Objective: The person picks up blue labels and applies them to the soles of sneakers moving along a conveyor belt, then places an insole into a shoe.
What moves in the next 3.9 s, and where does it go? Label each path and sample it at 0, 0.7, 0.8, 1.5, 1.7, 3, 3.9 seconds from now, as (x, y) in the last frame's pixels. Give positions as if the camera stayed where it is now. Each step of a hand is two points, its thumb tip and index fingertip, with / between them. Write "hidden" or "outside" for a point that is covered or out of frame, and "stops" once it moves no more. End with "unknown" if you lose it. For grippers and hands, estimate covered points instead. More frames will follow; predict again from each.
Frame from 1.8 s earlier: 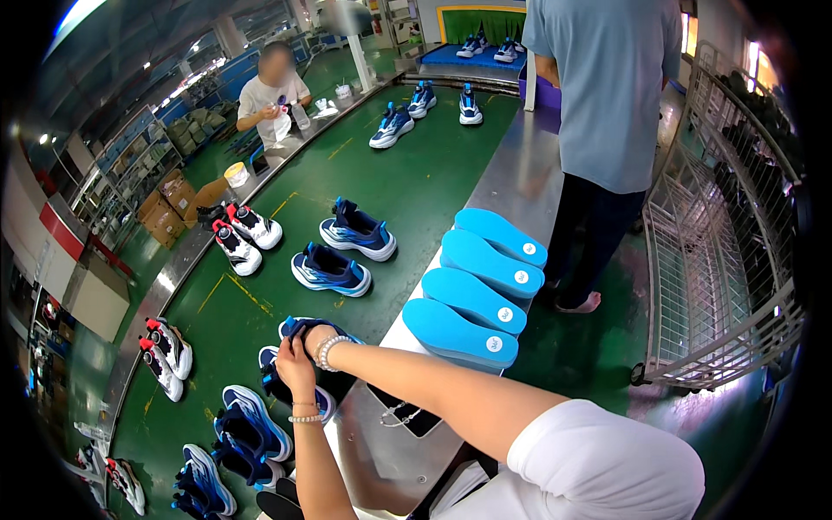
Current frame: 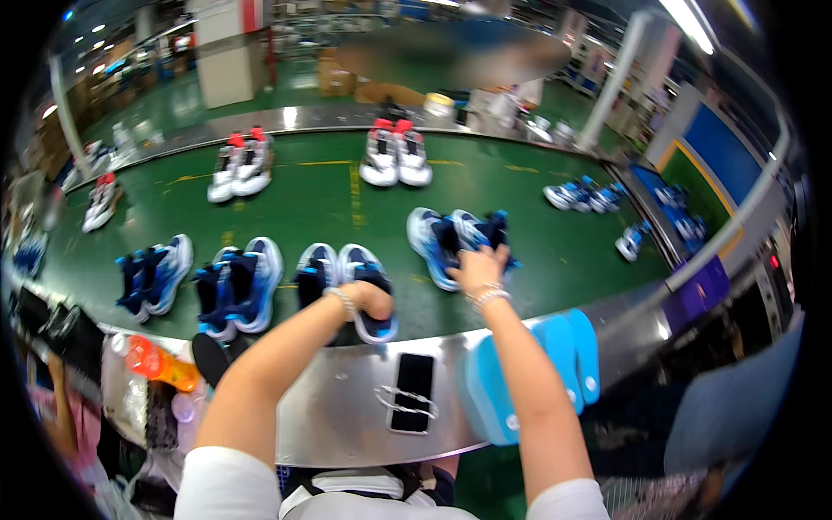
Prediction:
navy and blue sneaker: (368, 291) (270, 289) stops
navy and blue sneaker: (434, 247) (404, 293) (402, 289) (397, 295) (402, 294) (389, 305) (353, 299)
navy and blue sneaker: (481, 240) (401, 308) stops
light blue insole: hidden hidden hidden (520, 357) (483, 329) hidden hidden
left hand: (371, 316)/(363, 317) (431, 309)/(431, 292) (434, 314)/(427, 299) (415, 269)/(402, 243) (415, 263)/(409, 253) (411, 266)/(405, 264) (389, 279)/(390, 265)
right hand: (451, 273)/(464, 264) (504, 344)/(516, 317) (516, 379)/(529, 343) (519, 386)/(531, 357) (496, 359)/(500, 340) (413, 285)/(418, 278) (405, 321)/(407, 305)

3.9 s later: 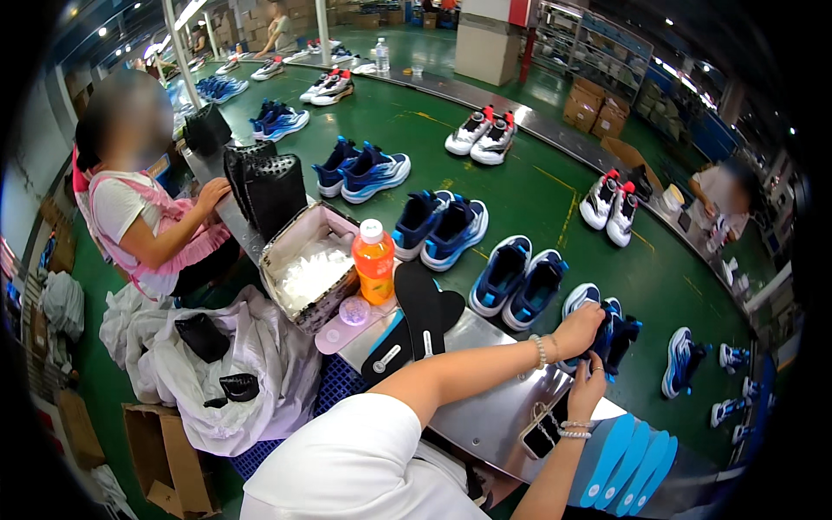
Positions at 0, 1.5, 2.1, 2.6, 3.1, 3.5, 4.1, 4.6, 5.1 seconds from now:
navy and blue sneaker: (578, 325) (566, 313) (572, 322) (583, 322) stops
navy and blue sneaker: (616, 341) (616, 341) (616, 341) (595, 336) (588, 337) (599, 318) (583, 318) (611, 338) (554, 308)
navy and blue sneaker: hidden hidden hidden (686, 367) (686, 367) (686, 367) (686, 367) (686, 367) (681, 349)
light blue insole: (642, 471) (642, 471) (650, 445) (606, 336) (597, 327) hidden hidden hidden hidden
left hand: (596, 326)/(603, 317) (542, 322)/(538, 310) (560, 324)/(559, 314) (576, 298)/(581, 286) (574, 294)/(576, 284) (569, 287)/(573, 281) (559, 286)/(566, 283) (580, 295)/(590, 282) (544, 310)/(541, 308)
right hand: (583, 363)/(590, 353) (601, 462)/(627, 457) (632, 462)/(657, 454) (607, 328)/(597, 328) (593, 315)/(591, 324) (569, 301)/(569, 302) (554, 286)/(556, 285) (586, 318)/(588, 316) (661, 342)/(684, 353)

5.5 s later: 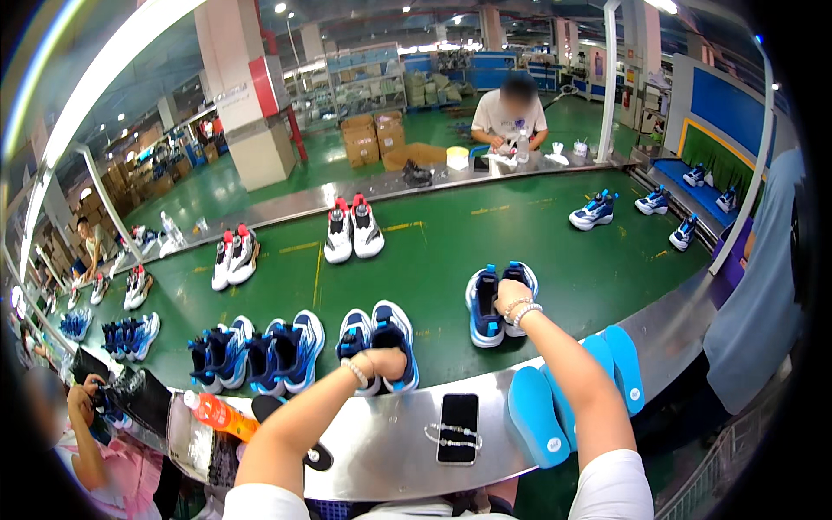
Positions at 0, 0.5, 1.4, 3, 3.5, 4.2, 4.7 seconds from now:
navy and blue sneaker: (485, 307) (468, 331) (463, 333) (450, 332) (444, 328) stops
navy and blue sneaker: (519, 296) (499, 329) stops
light blue insole: hidden (573, 382) (485, 336) hidden hidden hidden hidden
left hand: (390, 374)/(382, 370) (394, 350)/(390, 346) (462, 300)/(448, 313) (456, 332)/(454, 331) stops
right hand: (500, 298)/(503, 294) (548, 413)/(564, 382) (500, 351)/(507, 348) (520, 387)/(515, 378) (583, 377)/(583, 370) (600, 380)/(603, 373) (603, 386)/(620, 355)

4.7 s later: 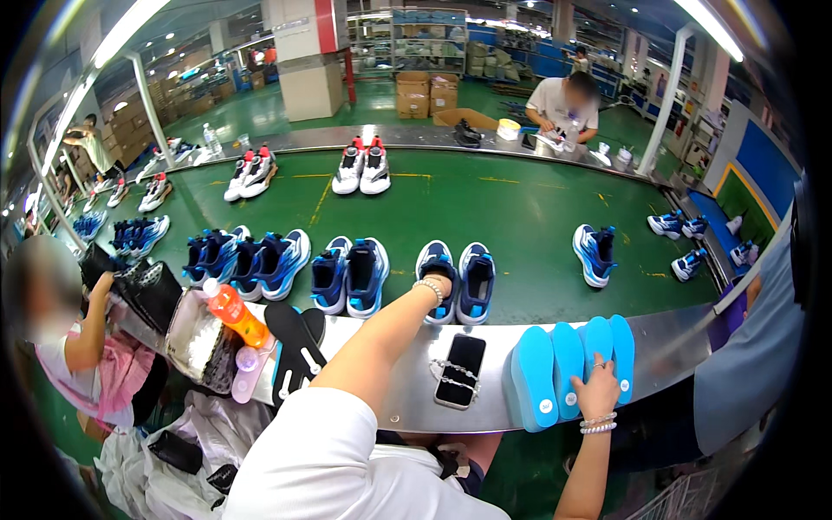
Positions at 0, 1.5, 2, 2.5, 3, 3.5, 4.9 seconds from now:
navy and blue sneaker: (435, 281) (422, 273) (410, 280) stops
navy and blue sneaker: (474, 282) (474, 282) (451, 284) (445, 265) (443, 269) (447, 270) (430, 271)
light blue insole: (568, 368) (552, 314) (463, 275) hidden hidden hidden hidden
left hand: (441, 289)/(441, 287) (425, 311)/(403, 297) (445, 250)/(435, 253) (444, 249)/(431, 254) (444, 252)/(429, 258) (443, 251)/(430, 256) (410, 293)/(405, 287)
right hand: (576, 382)/(600, 355) (548, 342)/(559, 336) (453, 267)/(453, 277) (430, 270)/(438, 270) (432, 268)/(436, 271) (429, 269)/(430, 273) (429, 313)/(434, 308)

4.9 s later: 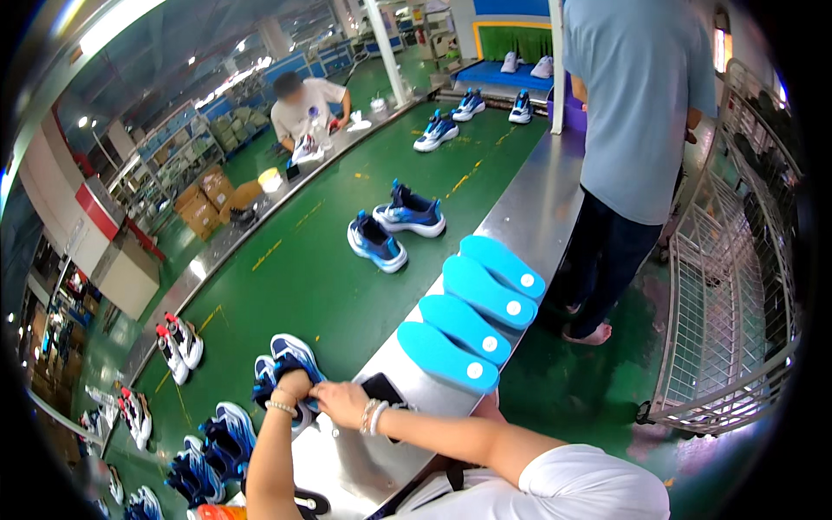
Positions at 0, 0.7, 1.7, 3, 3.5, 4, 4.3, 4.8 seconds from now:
navy and blue sneaker: (299, 367) (315, 376) (299, 364) stops
navy and blue sneaker: (376, 242) (374, 247) (334, 338) (337, 341) (335, 346) stops
navy and blue sneaker: (411, 212) (405, 217) (334, 319) (301, 374) stops
left hand: (312, 387)/(305, 386) (323, 397)/(317, 399) (307, 397)/(271, 389) (323, 315)/(322, 319) (315, 317)/(323, 330) (312, 320)/(320, 335) (309, 323)/(319, 335) (312, 325)/(318, 326)
right hand: (321, 403)/(321, 395) (389, 257)/(392, 240) (379, 341)/(370, 319) (379, 327)/(372, 319) (350, 327)/(350, 323) (338, 333)/(339, 326) (330, 334)/(330, 328) (332, 342)/(330, 337)

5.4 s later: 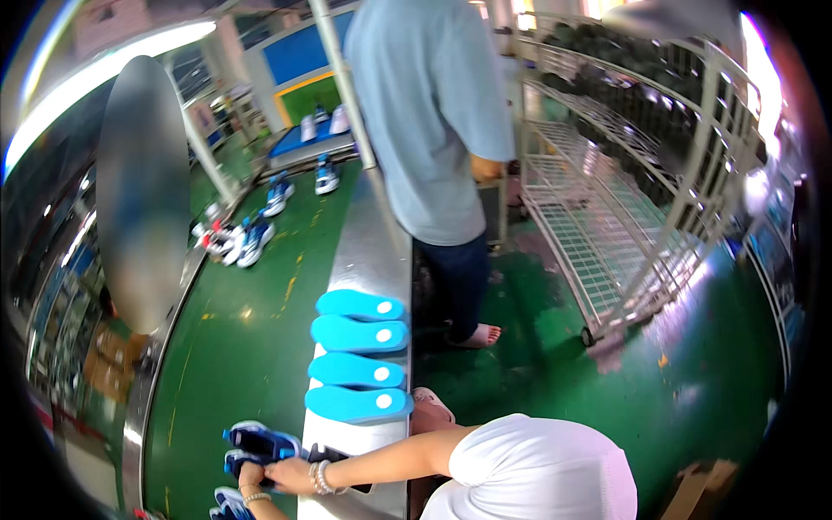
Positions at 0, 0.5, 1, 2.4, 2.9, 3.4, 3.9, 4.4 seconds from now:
navy and blue sneaker: (250, 461) (245, 484) (251, 484) (265, 481) stops
navy and blue sneaker: (264, 441) (264, 441) (264, 441) (264, 441) (254, 483) (265, 498) stops
light blue insole: (355, 372) (355, 372) (355, 372) (343, 377) (255, 479) hidden hidden hidden
left hand: (256, 457)/(254, 456) (253, 483)/(263, 481) (223, 495)/(229, 487) unknown
right hand: (276, 490)/(271, 481) (271, 495)/(272, 493) (280, 497)/(278, 494) (378, 375)/(350, 344) (267, 454)/(274, 456) (259, 489)/(262, 478) (261, 496)/(260, 488) (269, 493)/(264, 484)

